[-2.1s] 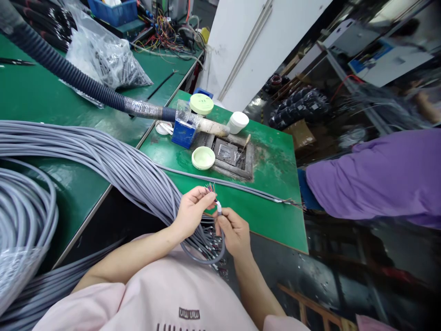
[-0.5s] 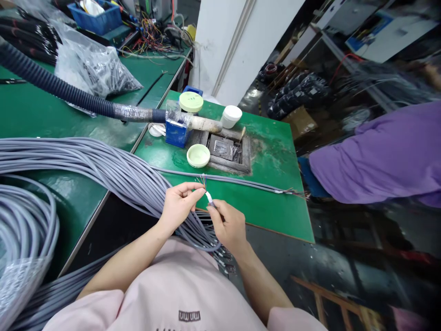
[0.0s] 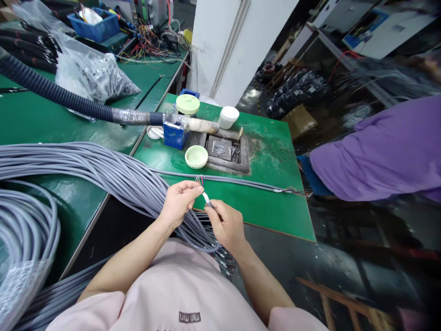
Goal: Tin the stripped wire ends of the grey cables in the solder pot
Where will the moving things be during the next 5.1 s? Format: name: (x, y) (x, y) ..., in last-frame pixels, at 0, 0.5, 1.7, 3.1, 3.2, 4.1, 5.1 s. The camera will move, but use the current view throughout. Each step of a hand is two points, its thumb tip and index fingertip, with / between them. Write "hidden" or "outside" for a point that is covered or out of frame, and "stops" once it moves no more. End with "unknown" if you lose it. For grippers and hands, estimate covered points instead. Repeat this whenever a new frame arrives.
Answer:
grey cable with stripped wire ends: (216, 246) (217, 248) (216, 248) (204, 203) (204, 204) (219, 237) (219, 225)
left hand: (206, 187)/(200, 189) (203, 185)/(200, 190) (195, 188)/(191, 186) (193, 179)/(191, 183) (192, 179)/(190, 183) (197, 194)/(197, 195) (197, 179)/(197, 184)
right hand: (207, 206)/(204, 208) (209, 206)/(205, 208) (208, 206)/(203, 209) (200, 206)/(198, 210) (201, 207)/(198, 210) (204, 199)/(205, 215) (201, 176)/(204, 183)

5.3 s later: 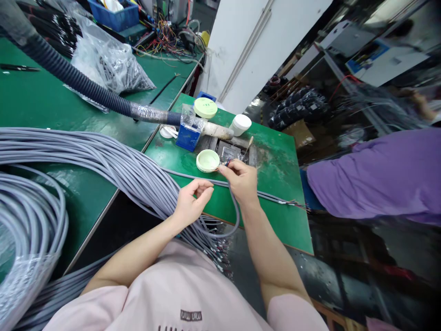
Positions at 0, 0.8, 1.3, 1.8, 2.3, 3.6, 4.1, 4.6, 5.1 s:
grey cable with stripped wire ends: (238, 219) (243, 203) (244, 199) (244, 199) (241, 248) hidden hidden hidden hidden
grey cable with stripped wire ends: (219, 185) (219, 185) (219, 185) (219, 185) (242, 188) (233, 252) (236, 258) (236, 258) (232, 267)
left hand: (211, 187)/(211, 188) (201, 192)/(206, 193) (202, 192)/(205, 193) (202, 192)/(205, 193) (219, 187)/(219, 184) (237, 210)/(225, 218) (221, 192)/(217, 191) (220, 190)/(216, 192) (215, 202)/(208, 200)
right hand: (219, 167)/(224, 176) (220, 154)/(226, 160) (236, 153)/(239, 158) (238, 153)/(241, 158) (289, 248)/(299, 272) (225, 229)/(220, 234) (228, 216)/(220, 226) (226, 215)/(218, 225) (222, 224)/(215, 235)

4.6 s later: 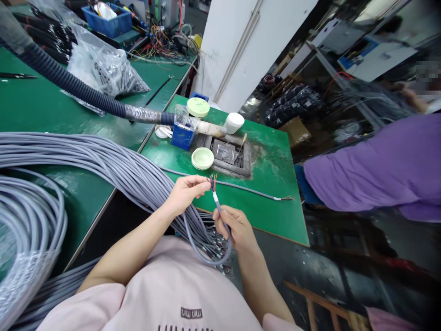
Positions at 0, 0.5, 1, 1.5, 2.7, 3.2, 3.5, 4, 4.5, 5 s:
grey cable with stripped wire ends: (229, 248) (226, 257) (229, 258) (230, 257) (239, 239) (239, 241) (251, 234) (241, 203) (238, 201) (246, 194)
left hand: (212, 184)/(209, 187) (207, 195)/(202, 194) (206, 200)/(204, 200) (207, 200)/(206, 200) (224, 190)/(219, 191) (217, 184)/(211, 185) (193, 176)/(189, 178) (194, 183)/(194, 187) stops
right hand: (219, 208)/(213, 219) (215, 217)/(209, 228) (217, 217)/(211, 229) (216, 218)/(210, 229) (232, 192)/(224, 192) (221, 187)/(216, 191) (240, 175)/(238, 185) (208, 152)/(210, 158) (205, 153)/(206, 156) (235, 147)/(236, 152)

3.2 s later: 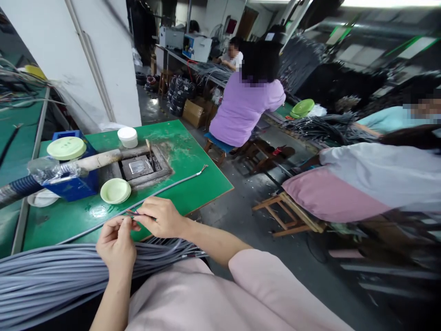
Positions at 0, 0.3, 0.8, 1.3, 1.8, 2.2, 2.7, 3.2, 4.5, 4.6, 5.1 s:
grey cable with stripped wire ends: (181, 245) (182, 232) (170, 207) (169, 206) (176, 192) (176, 193) (171, 195) (167, 207) (176, 192) (176, 192) (162, 224)
left hand: (129, 217)/(127, 221) (100, 229)/(98, 234) (110, 232)/(115, 235) (109, 232)/(113, 235) stops
right hand: (134, 217)/(136, 220) (143, 193)/(150, 201) (114, 186)/(122, 188) (114, 189)/(119, 188) (141, 162)/(147, 164) (143, 164)/(147, 166) (132, 166)/(141, 170) (110, 191)/(119, 190) (143, 166)/(148, 167) (144, 165)/(148, 168) (123, 193)/(138, 197)

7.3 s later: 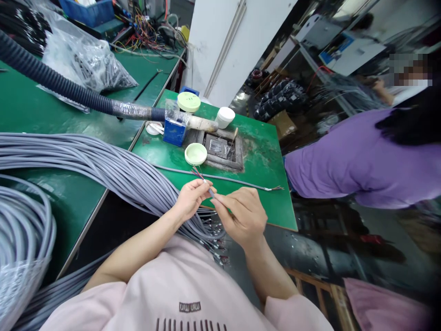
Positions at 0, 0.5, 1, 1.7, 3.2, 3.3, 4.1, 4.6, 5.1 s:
grey cable with stripped wire ends: (222, 230) (217, 230) (218, 229) (219, 228) (255, 207) (248, 196) (223, 182) (235, 180) (236, 171)
left hand: (211, 184)/(211, 186) (212, 197)/(215, 202) (221, 203)/(221, 211) (224, 204)/(223, 209) (176, 173)/(178, 169) (170, 172)/(171, 167) (169, 173)/(171, 170) stops
right hand: (215, 199)/(212, 199) (222, 203)/(217, 200) (220, 187)/(215, 186) (217, 188)/(213, 191) (236, 157)/(229, 154) (226, 146)/(220, 147) (185, 147)/(186, 148) (208, 136)/(208, 138) (221, 137)/(220, 138)

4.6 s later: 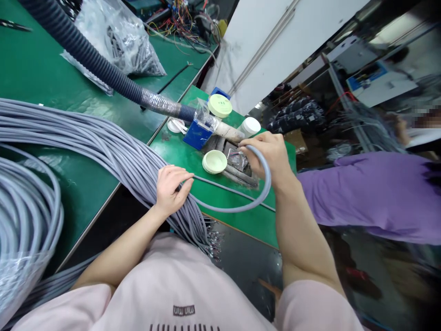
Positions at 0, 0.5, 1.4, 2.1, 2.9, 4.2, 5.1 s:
grey cable with stripped wire ends: (259, 201) (255, 188) (259, 257) (240, 266) (239, 268) (242, 266) hidden
grey cable with stripped wire ends: (226, 188) (226, 188) (226, 188) (226, 188) (226, 188) (226, 188) (247, 229)
left hand: (191, 180)/(193, 177) (192, 179)/(194, 178) (208, 192)/(211, 192) (244, 221)/(235, 228) (243, 218)/(224, 221) (259, 223)/(254, 220) (240, 233)/(236, 231)
right hand: (239, 148)/(236, 149) (247, 149)/(244, 150) (250, 219)/(243, 216) (238, 234)/(234, 243) (234, 231)/(228, 245) (256, 247)/(250, 260) (312, 230)/(292, 216)

